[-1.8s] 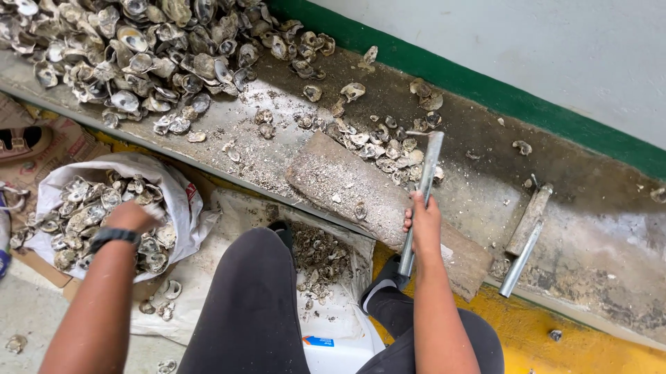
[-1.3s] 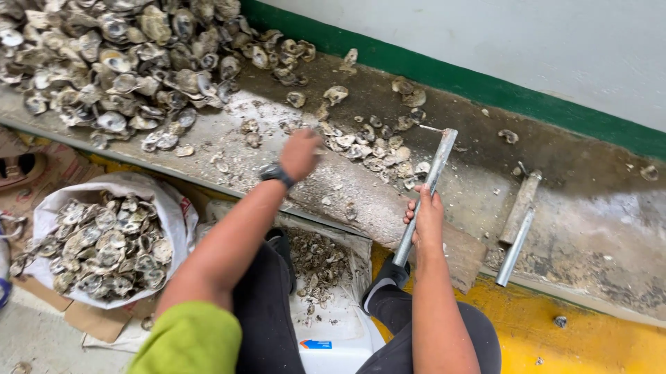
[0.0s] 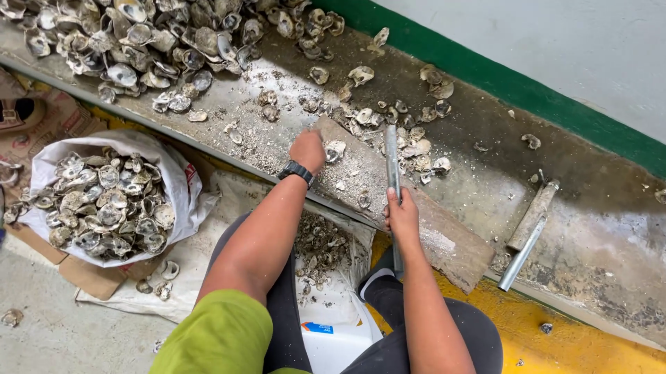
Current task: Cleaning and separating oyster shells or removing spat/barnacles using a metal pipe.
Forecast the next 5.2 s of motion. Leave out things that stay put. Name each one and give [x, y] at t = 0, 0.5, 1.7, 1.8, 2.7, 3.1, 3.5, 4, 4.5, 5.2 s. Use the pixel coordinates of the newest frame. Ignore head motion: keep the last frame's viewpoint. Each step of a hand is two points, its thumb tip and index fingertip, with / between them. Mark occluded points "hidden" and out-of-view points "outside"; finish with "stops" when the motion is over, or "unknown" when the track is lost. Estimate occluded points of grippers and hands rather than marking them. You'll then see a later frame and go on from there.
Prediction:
metal pipe with spike: [395, 197] [376, 190] [377, 191] [389, 199] [394, 202] [396, 198] [386, 190] [384, 188] [421, 181] [384, 204]
white oyster shell: [334, 152] [342, 156] [347, 151] [350, 136] [348, 133] [342, 141] [343, 158] [346, 155] [350, 152] [351, 151]
left hand: [315, 142]/[319, 141] [326, 149]/[330, 148] [331, 146]/[331, 143] [342, 144]/[344, 136] [347, 128]/[354, 127] [342, 135]/[341, 137] [328, 146]/[328, 141] [333, 147]/[338, 144] [334, 149]/[337, 144] [342, 150]/[345, 144]
right hand: [389, 189]/[389, 193] [373, 194]/[379, 199] [374, 198]/[377, 206] [382, 194]/[381, 202] [396, 187]/[383, 197] [394, 188]/[387, 197] [381, 195]/[384, 202] [376, 196]/[383, 199] [395, 195]/[399, 194] [377, 194]/[376, 204]

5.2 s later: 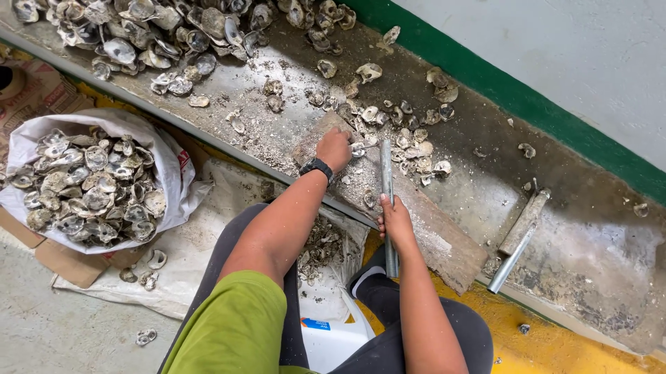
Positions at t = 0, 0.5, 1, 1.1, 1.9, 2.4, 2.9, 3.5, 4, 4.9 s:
metal pipe with spike: [388, 206] [392, 186] [414, 192] [430, 190] [441, 197] [470, 209] [520, 226] [502, 210] [487, 212] [490, 209]
white oyster shell: [357, 150] [360, 142] [358, 124] [352, 111] hidden hidden hidden hidden hidden hidden
small gray oyster shell: [369, 198] [369, 198] [369, 198] [369, 198] [365, 206] [86, 206] hidden hidden hidden hidden
yellowish oyster shell cluster: [442, 85] [442, 85] [442, 85] [442, 85] [442, 85] [442, 85] [442, 85] [456, 87] [397, 98] [382, 129]
left hand: [348, 148]/[352, 142] [355, 152]/[357, 146] [360, 133]/[364, 132] [352, 124]/[354, 129] [365, 210]/[370, 204] [95, 208]/[65, 212] [358, 137]/[350, 122] [470, 110]/[474, 86] [407, 109]/[408, 97] [383, 127]/[384, 120]
right hand: [382, 195]/[380, 205] [385, 194]/[393, 194] [404, 189]/[405, 193] [423, 185]/[416, 191] [443, 186]/[431, 190] [477, 198]/[460, 200] [536, 212]/[520, 209] [520, 198]/[507, 195] [501, 199]/[490, 198] [504, 197]/[490, 195]

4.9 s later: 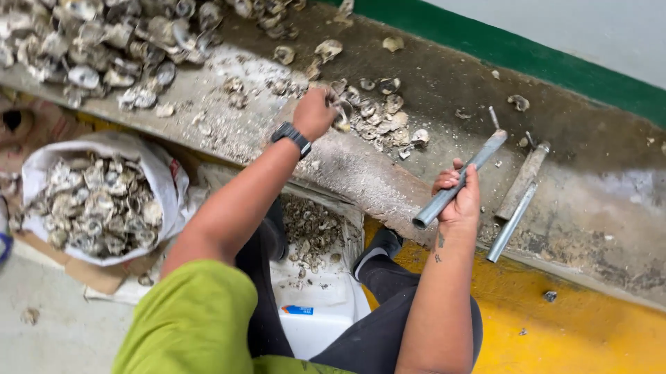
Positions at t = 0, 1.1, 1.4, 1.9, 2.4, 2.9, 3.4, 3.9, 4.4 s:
metal pipe with spike: [460, 179] [371, 163] [351, 169] [383, 161] [365, 176] [349, 182] [373, 175] [359, 168] [351, 178]
yellowish oyster shell cluster: [338, 112] [315, 142] [312, 138] [316, 139] [314, 138] [314, 139] [310, 120] [316, 128] [319, 135]
left hand: [334, 110]/[334, 103] [297, 142]/[294, 139] [297, 140]/[293, 138] [298, 142]/[297, 137] [298, 140]/[293, 136] [298, 140]/[296, 136] [306, 121]/[304, 109] [307, 132]/[301, 121] [303, 135]/[294, 127]
right hand: [473, 164]/[458, 164] [358, 181]/[367, 176] [346, 183]/[356, 190] [367, 182]/[374, 175] [357, 188]/[371, 164] [346, 196]/[357, 196] [367, 172]/[370, 181] [353, 176]/[362, 179] [346, 188]/[360, 184]

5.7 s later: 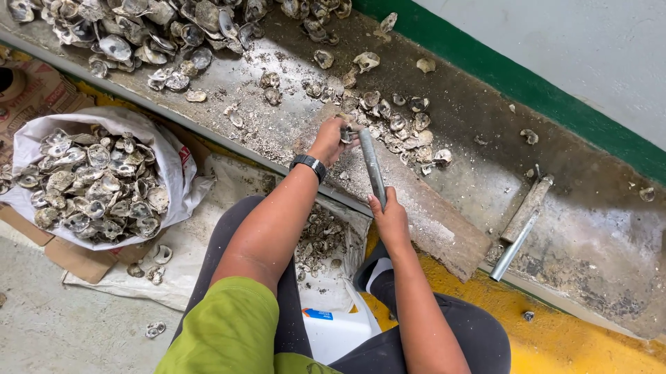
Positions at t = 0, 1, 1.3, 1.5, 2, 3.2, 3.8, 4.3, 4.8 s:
metal pipe with spike: [377, 185] [402, 181] [399, 181] [400, 181] [403, 181] [445, 193] [474, 257] [462, 218] [476, 191]
wooden plank: [395, 190] [395, 190] [395, 190] [395, 190] [395, 190] [395, 190] [395, 200] [370, 181] [373, 174]
yellowish oyster shell cluster: [347, 131] [353, 109] [352, 108] [354, 109] [349, 111] hidden hidden hidden hidden
left hand: [343, 122]/[353, 118] [346, 105]/[362, 104] [350, 107]/[363, 107] [353, 109]/[365, 111] [351, 114]/[350, 107] [288, 89]/[279, 83] [336, 170]/[336, 132] [302, 152]/[299, 120] [287, 70]/[258, 57]
right hand: [370, 195]/[381, 196] [393, 183]/[395, 186] [390, 184]/[392, 187] [390, 183]/[392, 186] [394, 183]/[394, 185] [439, 184]/[430, 185] [470, 241]/[469, 251] [452, 210]/[454, 215] [479, 183]/[463, 187]

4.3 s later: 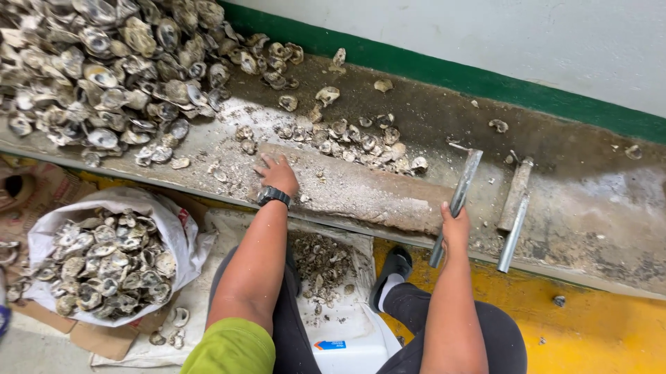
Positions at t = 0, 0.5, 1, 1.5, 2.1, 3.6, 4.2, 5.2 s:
metal pipe with spike: [455, 208] [449, 179] [433, 157] [439, 152] [446, 154] [442, 157] [389, 177] [388, 203]
large oyster shell cluster: hidden hidden hidden hidden hidden [320, 85] [364, 176] [325, 151]
bunch of oyster shells: hidden [205, 87] [190, 76] [206, 54] [327, 67] stops
left hand: [288, 181]/[279, 153] [256, 113]/[229, 108] [195, 70]/[169, 75] [217, 39]/[185, 37] [256, 84]/[248, 78] [312, 86]/[319, 80] [347, 166]/[358, 164] [324, 159]/[321, 145]
right hand: [443, 203]/[447, 206] [449, 171]/[436, 178] [435, 146]/[424, 154] [442, 144]/[432, 151] [449, 143]/[437, 150] [448, 145]/[433, 150] [380, 174]/[382, 170] [376, 208]/[384, 195]

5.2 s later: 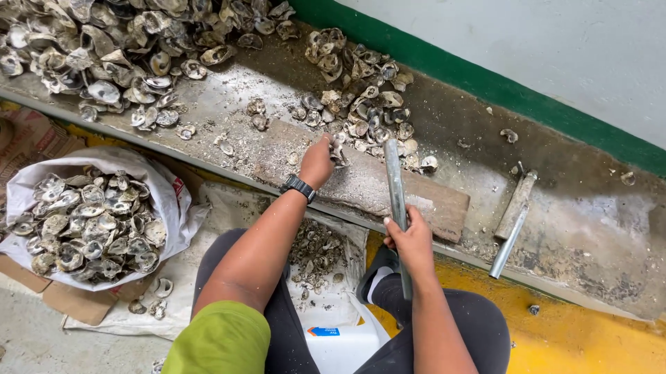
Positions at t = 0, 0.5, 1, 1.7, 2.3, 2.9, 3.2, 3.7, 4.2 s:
metal pipe with spike: [400, 216] [366, 209] [367, 207] [391, 195] [407, 180] [386, 208] [399, 202] [369, 202] [370, 205]
large oyster shell cluster: [337, 152] [335, 160] [338, 162] [335, 154] [338, 150] [333, 148] [334, 148] [324, 140] [326, 151]
left hand: [335, 159]/[335, 144] [326, 158]/[335, 147] [326, 157]/[331, 154] [328, 147]/[326, 146] [324, 143]/[327, 143] [321, 149]/[331, 138] [323, 142]/[329, 139] [313, 142]/[323, 133] [315, 149]/[324, 143]
right hand: [387, 220]/[395, 207] [362, 223]/[371, 214] [365, 222]/[371, 220] [379, 209]/[384, 212] [387, 194]/[392, 199] [373, 203]/[378, 207] [387, 196]/[390, 200] [360, 213]/[366, 215] [361, 214]/[369, 215]

